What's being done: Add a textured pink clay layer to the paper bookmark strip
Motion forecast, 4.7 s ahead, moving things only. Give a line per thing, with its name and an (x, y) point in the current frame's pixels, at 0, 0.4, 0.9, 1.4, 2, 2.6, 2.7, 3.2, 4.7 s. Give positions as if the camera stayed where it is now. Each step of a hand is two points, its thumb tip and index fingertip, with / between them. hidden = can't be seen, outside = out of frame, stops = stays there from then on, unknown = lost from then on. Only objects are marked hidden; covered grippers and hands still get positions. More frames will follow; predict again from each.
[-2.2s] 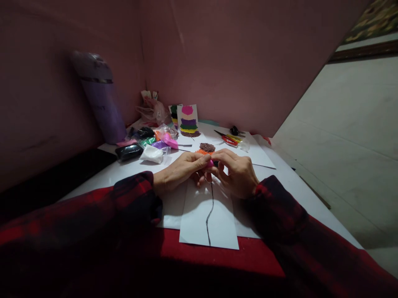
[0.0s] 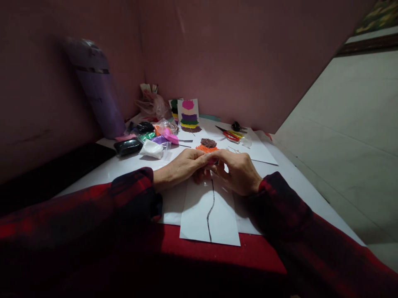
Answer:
pink clay piece: (211, 161) (211, 161) (211, 160) (211, 160) (211, 159) (228, 141) (229, 140) (226, 142) (216, 175)
left hand: (219, 153)/(210, 170) (222, 154)/(211, 171) (219, 152)/(213, 170) (220, 152)/(212, 169) (215, 145)/(209, 167) (202, 143)/(198, 150) (199, 142)/(197, 149) (211, 157)/(209, 161) (262, 253)/(263, 248)
right hand: (214, 162)/(207, 159) (213, 161)/(208, 160) (211, 162)/(209, 159) (211, 162)/(209, 158) (209, 163)/(209, 158) (225, 145)/(228, 139) (225, 144)/(228, 139) (226, 140)/(224, 146) (216, 176)/(219, 179)

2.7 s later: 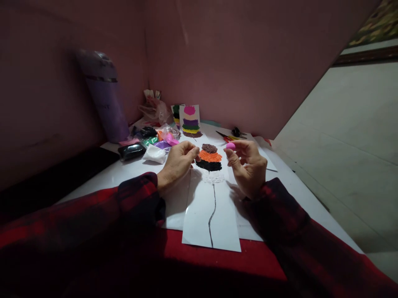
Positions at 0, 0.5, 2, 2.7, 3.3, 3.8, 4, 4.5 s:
pink clay piece: (230, 147) (227, 148) (218, 181) (217, 185) stops
left hand: (202, 148)/(199, 154) (213, 163)/(211, 167) (263, 259)/(264, 254) (265, 262)/(261, 254) (261, 261)/(259, 255) (265, 268)/(254, 252) (266, 274)/(255, 254) (264, 273)/(256, 257)
right hand: (227, 150)/(230, 145) (227, 147)/(225, 152) (218, 182)/(221, 184) (218, 186)/(221, 189) (237, 190)/(223, 182) (233, 194)/(215, 185) (231, 192)/(214, 185) (227, 191)/(212, 190)

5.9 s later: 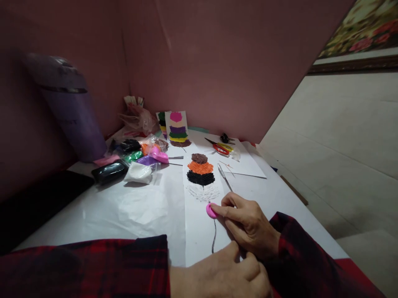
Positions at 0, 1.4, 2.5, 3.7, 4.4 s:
left hand: (262, 283)/(258, 273) outside/(264, 283) outside/(263, 284) outside/(263, 281) outside/(264, 283)

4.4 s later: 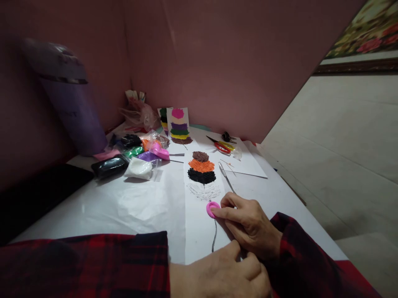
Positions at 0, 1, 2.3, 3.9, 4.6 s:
small metal fork: (226, 178) (226, 176) (244, 181) (237, 181) (236, 180)
right hand: (220, 213)/(210, 217) (230, 181)/(233, 184) (227, 186)/(238, 184) (222, 192)/(229, 190) (223, 189)/(231, 184)

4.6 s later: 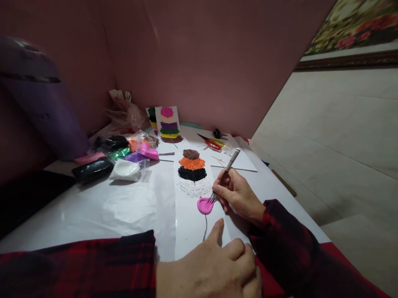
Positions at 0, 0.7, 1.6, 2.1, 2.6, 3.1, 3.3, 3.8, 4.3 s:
small metal fork: (225, 175) (224, 173) (225, 171) (231, 168) (231, 173) (230, 179) (227, 177) (225, 176) (224, 173)
right hand: (212, 185)/(220, 179) (213, 182)/(220, 177) (215, 180)/(220, 175) (218, 173)/(226, 170) (212, 180)/(220, 183) (210, 188)/(216, 189) (209, 189)/(215, 189) (209, 187)/(214, 187) (210, 184)/(217, 183)

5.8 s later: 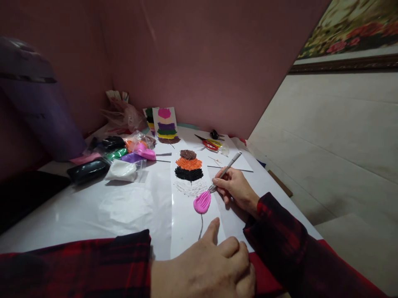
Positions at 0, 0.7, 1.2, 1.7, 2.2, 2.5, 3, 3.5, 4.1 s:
small metal fork: (225, 171) (226, 175) (225, 183) (226, 184) (227, 182) (227, 181) (228, 179) (231, 179) (227, 178)
right hand: (211, 179)/(218, 178) (210, 184)/(218, 184) (207, 193)/(215, 194) (208, 195)/(215, 198) (210, 196)/(216, 196) (212, 194)/(218, 195) (214, 190)/(221, 190) stops

